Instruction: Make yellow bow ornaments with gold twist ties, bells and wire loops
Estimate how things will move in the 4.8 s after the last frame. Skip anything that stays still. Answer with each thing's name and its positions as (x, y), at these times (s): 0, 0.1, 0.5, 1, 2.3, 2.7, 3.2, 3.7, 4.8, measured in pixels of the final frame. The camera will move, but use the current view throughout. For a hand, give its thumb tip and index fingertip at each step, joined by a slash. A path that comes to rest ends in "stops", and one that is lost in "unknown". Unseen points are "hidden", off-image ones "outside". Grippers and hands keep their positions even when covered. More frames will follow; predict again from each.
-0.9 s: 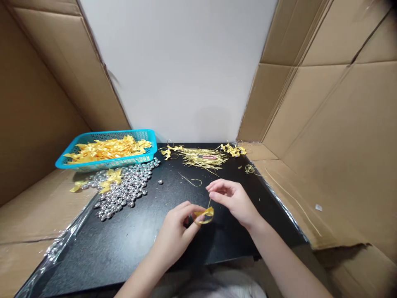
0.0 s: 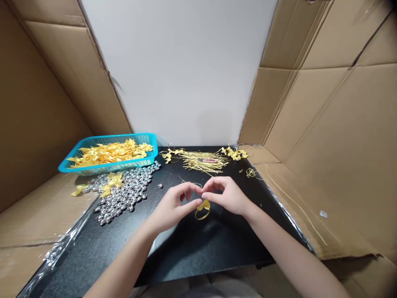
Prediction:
yellow ribbon bow with bell and gold loop: (203, 206) (204, 207) (205, 203) (205, 198) (201, 158) (199, 143) (199, 145) (199, 148) (200, 152)
left hand: (199, 200)/(201, 196) (204, 201)/(204, 196) (207, 202)/(201, 189) (205, 194)/(198, 184) (202, 151)/(197, 153) (199, 140)/(198, 142) (199, 144)/(197, 146) (198, 147)/(195, 151) (199, 152)/(201, 154)
right hand: (202, 197)/(202, 195) (202, 196)/(204, 195) (209, 186)/(212, 186) (212, 194)/(211, 198) (199, 151)/(203, 152) (200, 140)/(203, 142) (201, 142)/(203, 143) (202, 144)/(201, 142) (202, 149)/(201, 149)

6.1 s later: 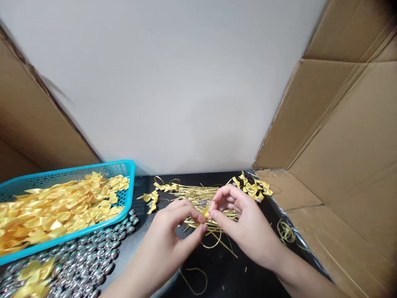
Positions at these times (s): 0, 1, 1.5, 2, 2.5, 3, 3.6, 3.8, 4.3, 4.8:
yellow ribbon bow with bell and gold loop: (207, 217) (196, 247) (200, 243) (194, 242) (193, 234) (195, 238) (196, 242) (200, 240) (203, 240) (203, 240)
pink thread snips: (214, 205) (214, 205) (214, 205) (213, 201) (216, 219) (209, 226) (207, 225) (208, 225) (224, 200) (233, 204)
left hand: (204, 223)/(205, 227) (202, 230)/(196, 241) (208, 227)/(202, 237) (196, 215)/(193, 225) (197, 215)/(194, 225) (199, 219)/(196, 229) (200, 220)/(197, 229) (200, 220)/(196, 230) (184, 206)/(182, 211) (187, 217)/(186, 221)
right hand: (211, 212)/(215, 206) (224, 214)/(221, 209) (253, 215)/(251, 210) (212, 203)/(214, 203) (220, 220)/(221, 224) (210, 228)/(213, 232) (208, 228)/(212, 236) (207, 227)/(212, 235) (227, 202)/(226, 201) (209, 242)/(212, 240)

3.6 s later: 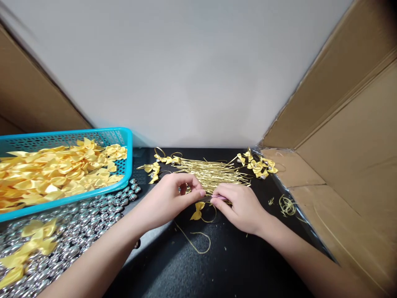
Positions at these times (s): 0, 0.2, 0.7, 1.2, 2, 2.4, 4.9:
yellow ribbon bow with bell and gold loop: (198, 211) (203, 209) (207, 210) stops
pink thread snips: (213, 196) (214, 196) (228, 174) (238, 178) stops
left hand: (205, 191)/(201, 199) (205, 191)/(201, 200) (186, 178)/(184, 183) (190, 188)/(189, 192) (213, 194)/(212, 201) (210, 183)/(208, 190) (207, 191)/(206, 193)
right hand: (212, 199)/(216, 206) (212, 198)/(216, 206) (230, 177)/(228, 176) (211, 212)/(215, 209) (206, 208)/(208, 212) (258, 178)/(254, 183) (336, 206)/(365, 195)

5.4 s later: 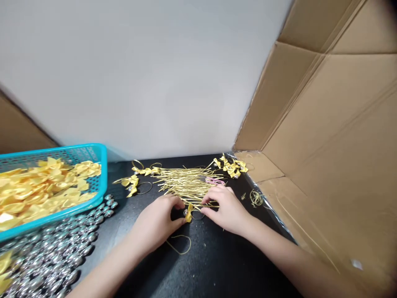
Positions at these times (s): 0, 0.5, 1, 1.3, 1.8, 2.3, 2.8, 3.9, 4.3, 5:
yellow ribbon bow with bell and gold loop: (189, 214) (189, 208) (196, 215) (198, 217) (195, 213) (199, 210) (196, 218) (175, 219) (170, 211) (192, 216)
left hand: (183, 219)/(183, 213) (189, 213)/(191, 204) (196, 212)/(196, 214) (201, 214)/(200, 220) (195, 204)/(194, 210) (193, 205)/(193, 208) (200, 209)/(199, 214) (164, 216)/(162, 214) (169, 216)/(168, 211) (195, 212)/(194, 218)
right hand: (200, 211)/(202, 210) (195, 214)/(197, 213) (197, 210)/(196, 215) (198, 211)/(196, 216) (200, 198)/(201, 206) (200, 200)/(198, 206) (204, 197)/(202, 202) (187, 212)/(187, 212) (173, 211)/(175, 216) (192, 204)/(192, 207)

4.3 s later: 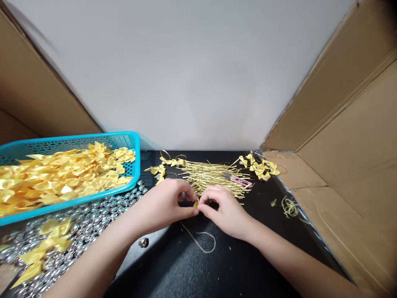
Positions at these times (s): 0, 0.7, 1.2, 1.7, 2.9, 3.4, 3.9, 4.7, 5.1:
yellow ribbon bow with bell and gold loop: (196, 205) (222, 217) (221, 210) (224, 211) (231, 214) (231, 215) (228, 211) (227, 212) (225, 216)
left hand: (196, 211)/(194, 205) (225, 214)/(224, 220) (223, 201)/(224, 209) (224, 206)/(230, 203) (228, 206)/(225, 208) (229, 211)/(220, 206) (223, 208)/(220, 210) (227, 207)/(219, 209) (228, 208)/(219, 207)
right hand: (199, 206)/(201, 212) (222, 204)/(222, 208) (228, 204)/(228, 212) (228, 203)/(227, 210) (235, 198)/(233, 206) (233, 199)/(232, 207) (233, 207)/(232, 214) (228, 208)/(232, 211) (226, 210)/(225, 210)

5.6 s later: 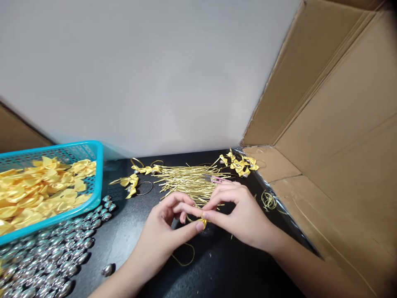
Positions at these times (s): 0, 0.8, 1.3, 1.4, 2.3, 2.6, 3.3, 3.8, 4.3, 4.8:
left hand: (204, 222)/(192, 209) (200, 211)/(191, 210) (201, 213)/(193, 212) (201, 213)/(193, 211) (199, 219)/(191, 218) (197, 220)/(190, 221) (199, 222)/(194, 226) (196, 221)/(188, 222) stops
right hand: (201, 213)/(205, 218) (202, 212)/(205, 220) (201, 210)/(202, 219) (200, 212)/(202, 220) (209, 215)/(211, 225) (212, 218)/(215, 226) (212, 218)/(214, 228) (210, 217)/(208, 222) (209, 216)/(209, 224) (208, 212)/(207, 222)

